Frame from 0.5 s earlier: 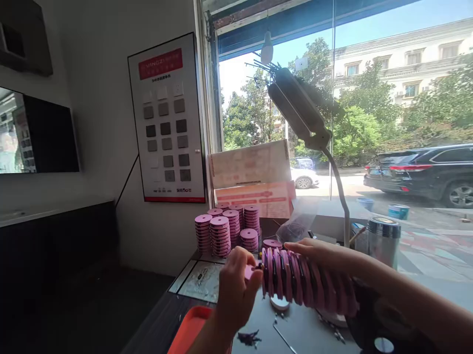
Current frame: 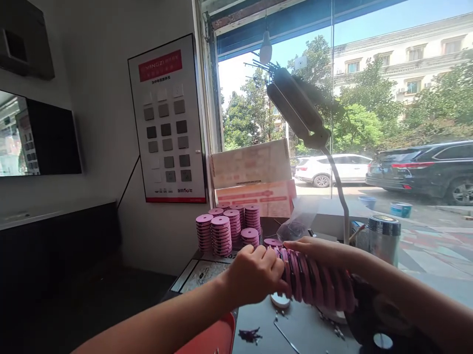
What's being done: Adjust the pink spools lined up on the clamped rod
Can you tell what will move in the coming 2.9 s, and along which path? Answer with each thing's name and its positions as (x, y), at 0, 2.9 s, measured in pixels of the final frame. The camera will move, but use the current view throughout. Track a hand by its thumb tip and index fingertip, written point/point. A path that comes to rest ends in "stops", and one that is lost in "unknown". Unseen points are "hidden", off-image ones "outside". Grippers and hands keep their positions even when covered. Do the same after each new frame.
left hand: (295, 286)/(271, 271) (301, 281)/(296, 283)

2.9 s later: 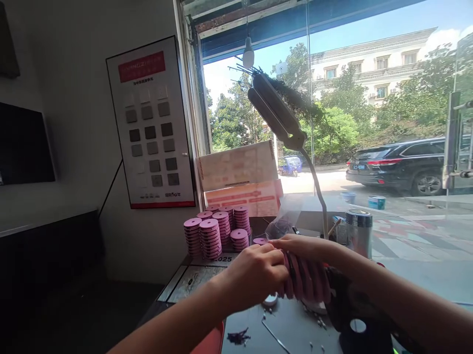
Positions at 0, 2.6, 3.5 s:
left hand: (284, 280)/(279, 282) (292, 284)/(304, 270) (277, 226)/(278, 234)

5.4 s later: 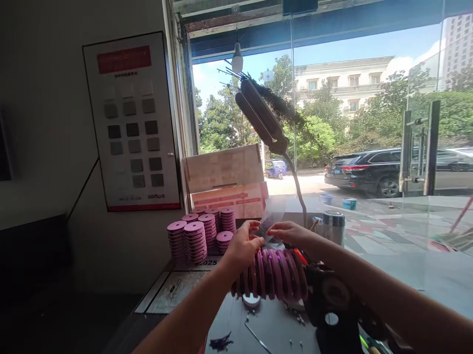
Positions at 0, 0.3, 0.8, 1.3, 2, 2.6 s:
left hand: (262, 239)/(262, 226) (261, 241)/(266, 233) (266, 273)/(281, 256) (268, 262)/(274, 248) (276, 252)/(278, 246) (248, 238)/(258, 235)
right hand: (265, 229)/(269, 234) (276, 248)/(268, 250) (273, 250)/(267, 258) (274, 249)/(267, 257) (269, 247)/(275, 259) (269, 260)/(265, 257)

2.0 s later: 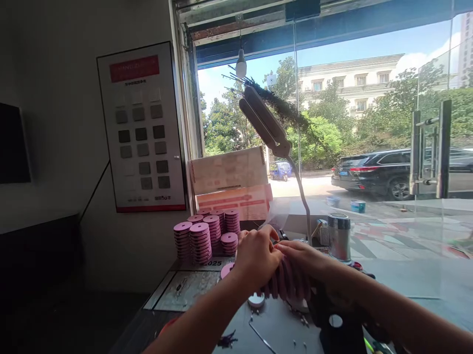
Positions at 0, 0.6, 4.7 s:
row of pink spools: (282, 277) (270, 274) (271, 275)
left hand: (279, 252)/(281, 246) (252, 238)/(262, 236) (288, 294)/(298, 300)
right hand: (272, 247)/(278, 259) (273, 259)/(269, 257) (269, 239)/(270, 256)

